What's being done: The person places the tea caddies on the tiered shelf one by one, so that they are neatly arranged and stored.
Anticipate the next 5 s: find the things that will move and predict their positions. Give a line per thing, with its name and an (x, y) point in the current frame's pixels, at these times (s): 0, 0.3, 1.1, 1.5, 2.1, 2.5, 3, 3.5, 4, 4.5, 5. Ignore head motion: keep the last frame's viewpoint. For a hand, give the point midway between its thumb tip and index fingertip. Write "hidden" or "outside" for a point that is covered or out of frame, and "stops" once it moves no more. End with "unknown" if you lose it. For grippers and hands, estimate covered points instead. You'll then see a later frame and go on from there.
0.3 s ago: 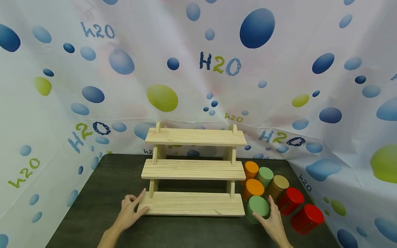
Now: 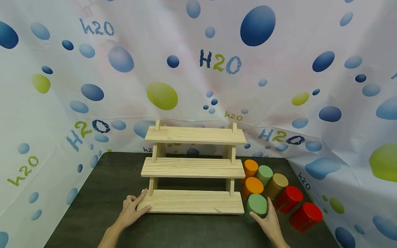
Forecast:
short wide green tea caddy: (256, 207) (256, 207) (257, 213) (256, 206) (231, 192) (212, 191) (194, 190) (182, 191) (172, 192) (165, 192) (163, 192)
right hand: (261, 205) (261, 204) (262, 210) (260, 202) (233, 189) (212, 188) (194, 187) (181, 188) (171, 188) (165, 188) (162, 189)

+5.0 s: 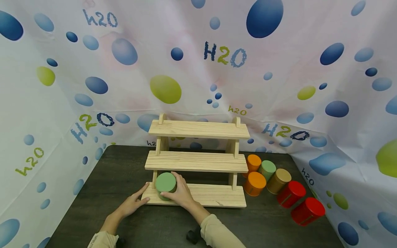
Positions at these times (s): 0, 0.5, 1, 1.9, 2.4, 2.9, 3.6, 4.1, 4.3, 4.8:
right hand: (165, 183) (164, 184) (170, 183) (206, 180) (231, 183) (252, 183) (259, 183) stops

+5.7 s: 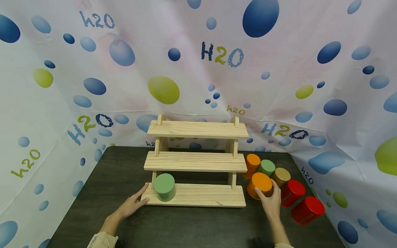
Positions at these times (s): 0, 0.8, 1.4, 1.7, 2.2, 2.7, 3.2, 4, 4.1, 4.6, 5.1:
short wide orange tea caddy: (259, 186) (254, 185) (242, 188) (236, 188) (225, 189) (207, 188) (192, 186) stops
right hand: (264, 185) (258, 184) (246, 186) (240, 187) (228, 187) (209, 185) (193, 183) (191, 186) (191, 186) (191, 186) (199, 185)

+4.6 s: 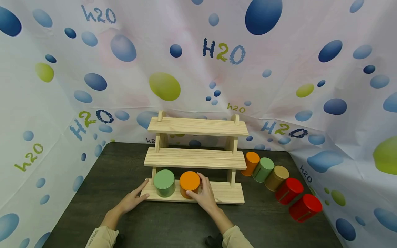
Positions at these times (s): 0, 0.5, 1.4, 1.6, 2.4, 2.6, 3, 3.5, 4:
right hand: (191, 183) (199, 181) (231, 182) (238, 182) (258, 182) (263, 182) (286, 187) (318, 202) (315, 205)

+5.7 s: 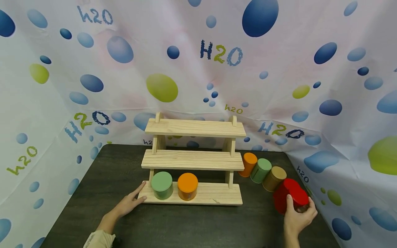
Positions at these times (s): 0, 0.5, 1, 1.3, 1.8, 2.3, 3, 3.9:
tall red tea caddy: (292, 201) (267, 190) (246, 180) (234, 173) (222, 163) (209, 156) (183, 149) (168, 150)
right hand: (300, 197) (275, 185) (251, 174) (239, 167) (226, 156) (212, 148) (184, 141) (168, 141)

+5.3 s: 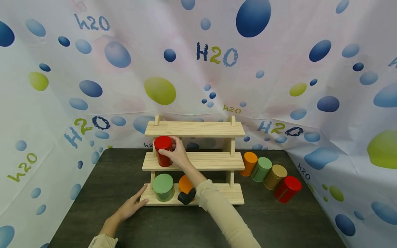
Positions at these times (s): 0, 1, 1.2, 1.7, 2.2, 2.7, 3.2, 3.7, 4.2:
right hand: (163, 143) (191, 148) (194, 151) (209, 158) (226, 163) (249, 171) (271, 182) (290, 191) (294, 188)

